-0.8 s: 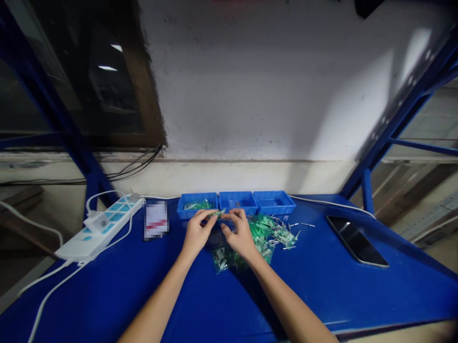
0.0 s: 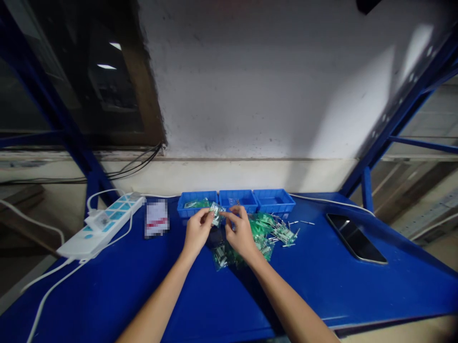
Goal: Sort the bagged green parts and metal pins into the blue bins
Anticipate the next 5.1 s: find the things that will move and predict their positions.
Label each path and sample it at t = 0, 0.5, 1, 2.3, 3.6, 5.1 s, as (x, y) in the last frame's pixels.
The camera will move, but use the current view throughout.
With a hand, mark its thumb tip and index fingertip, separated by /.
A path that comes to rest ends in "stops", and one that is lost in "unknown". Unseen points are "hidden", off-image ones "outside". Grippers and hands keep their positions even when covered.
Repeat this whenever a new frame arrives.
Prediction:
small bag of green and white parts: (216, 213) (219, 211) (192, 194) (195, 204) stops
small clear bag of metal pins: hidden hidden (216, 235) (225, 222) (249, 189) (243, 201)
left hand: (216, 212)/(217, 211) (215, 210)/(218, 214) (196, 196)/(194, 192) (218, 224)/(226, 223) (221, 236)/(216, 226) (214, 220)/(214, 220)
right hand: (226, 219)/(219, 213) (228, 215)/(222, 213) (234, 213)/(231, 209) (227, 217)/(228, 212) (255, 194)/(253, 189) (226, 223)/(220, 221)

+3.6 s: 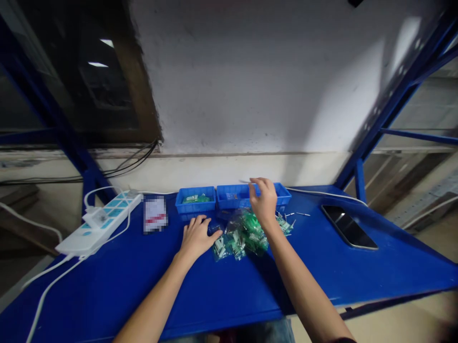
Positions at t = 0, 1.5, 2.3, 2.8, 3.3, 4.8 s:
small clear bag of metal pins: (245, 182) (241, 195) (241, 195) (241, 195) hidden hidden
small clear bag of metal pins: hidden (217, 209) (216, 211) (256, 178) (240, 196) (240, 196)
left hand: (220, 230)/(214, 221) (213, 214)/(213, 214) (213, 214)/(214, 213) (219, 221)/(221, 215) (216, 211)/(219, 209) (217, 207)/(222, 210)
right hand: (252, 187)/(250, 183) (224, 217)/(218, 215) (222, 217)/(218, 215) (260, 185)/(255, 178) (231, 203)/(227, 213) (231, 216)/(219, 209)

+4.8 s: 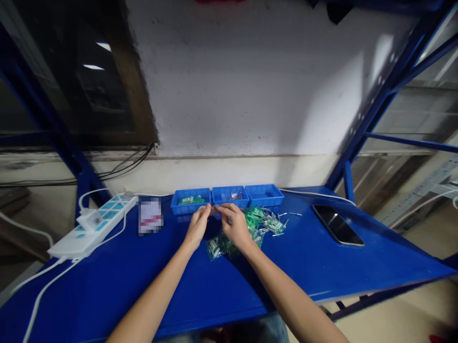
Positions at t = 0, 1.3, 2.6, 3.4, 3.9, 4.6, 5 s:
left hand: (212, 207)/(216, 210) (215, 214)/(217, 214) (218, 216)/(221, 214) (215, 215)/(216, 210) (209, 215)/(209, 216) (213, 215)/(213, 210) (214, 220)/(217, 220)
right hand: (225, 216)/(213, 209) (224, 207)/(222, 215) (223, 214)/(221, 214) (218, 219)/(214, 218) (223, 210)/(219, 214) (218, 224)/(213, 222) (220, 214)/(218, 218)

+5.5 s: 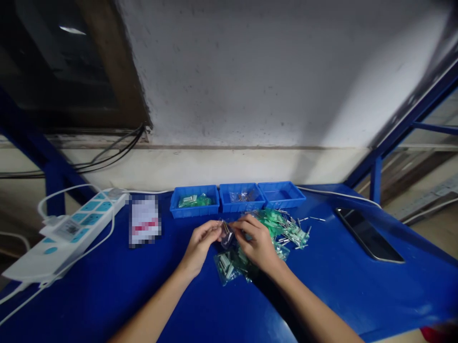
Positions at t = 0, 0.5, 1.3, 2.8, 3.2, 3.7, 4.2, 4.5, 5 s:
small clear bag of metal pins: (226, 232) (230, 227) (223, 236) (221, 226) (222, 231) (227, 235) (219, 227) (216, 218) (223, 231)
left hand: (221, 228)/(225, 228) (223, 230)/(229, 227) (221, 233)/(222, 237) (217, 227)/(217, 217) (216, 221)/(221, 220) (227, 237)/(228, 237) (215, 221)/(222, 235) (218, 224)/(221, 224) (221, 231)/(227, 227)
right hand: (237, 229)/(227, 228) (233, 225)/(235, 216) (226, 236)/(225, 227) (227, 224)/(228, 226) (234, 231)/(225, 232) (228, 223)/(226, 227) (231, 231)/(220, 230) (229, 236)/(221, 234) (228, 224)/(227, 228)

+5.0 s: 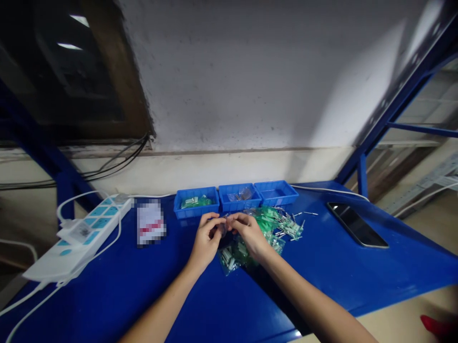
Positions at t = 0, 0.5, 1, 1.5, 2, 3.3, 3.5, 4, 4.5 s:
small bag of green and white parts: (228, 259) (228, 259) (228, 259) (215, 229) (227, 218) (222, 217) (225, 221) (219, 222) (229, 221)
small clear bag of metal pins: (224, 227) (223, 224) (281, 177) (243, 196) stops
left hand: (223, 226)/(227, 223) (221, 221)/(223, 218) (228, 239)/(228, 233) (222, 231)/(218, 229) (227, 234)/(227, 230) (218, 220)/(219, 220) (220, 228)/(223, 221) (212, 213)/(219, 221) (228, 231)/(234, 226)
right hand: (228, 220)/(227, 223) (231, 227)/(224, 220) (279, 187)/(278, 184) (241, 210)/(239, 207) (232, 215)/(232, 207) (232, 229)/(224, 225) (231, 216)/(227, 225) (233, 224)/(218, 219) (231, 213)/(230, 224)

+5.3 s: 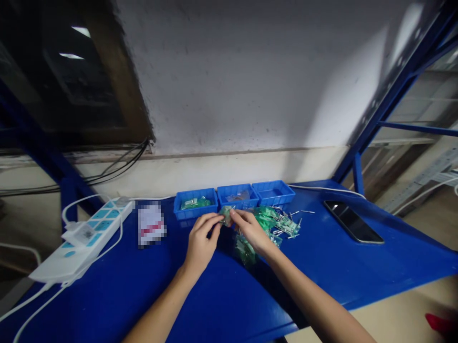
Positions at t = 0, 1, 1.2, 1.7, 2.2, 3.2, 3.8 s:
small bag of green and white parts: (227, 215) (218, 219) (215, 220) (216, 215) (201, 200) (188, 200) (188, 200)
small bag of green and white parts: hidden (245, 253) (245, 253) (245, 253) (245, 253) (241, 241) (230, 220)
left hand: (219, 225)/(225, 218) (220, 228)/(224, 227) (208, 214)/(217, 220) (213, 216)/(212, 216) (199, 206)/(195, 205) (212, 228)/(211, 226) (219, 223)/(227, 232)
right hand: (230, 211)/(224, 223) (223, 218)/(220, 218) (223, 224)/(217, 220) (222, 227)/(217, 222) (233, 213)/(230, 211) (242, 221)/(238, 216) (238, 210)/(237, 198)

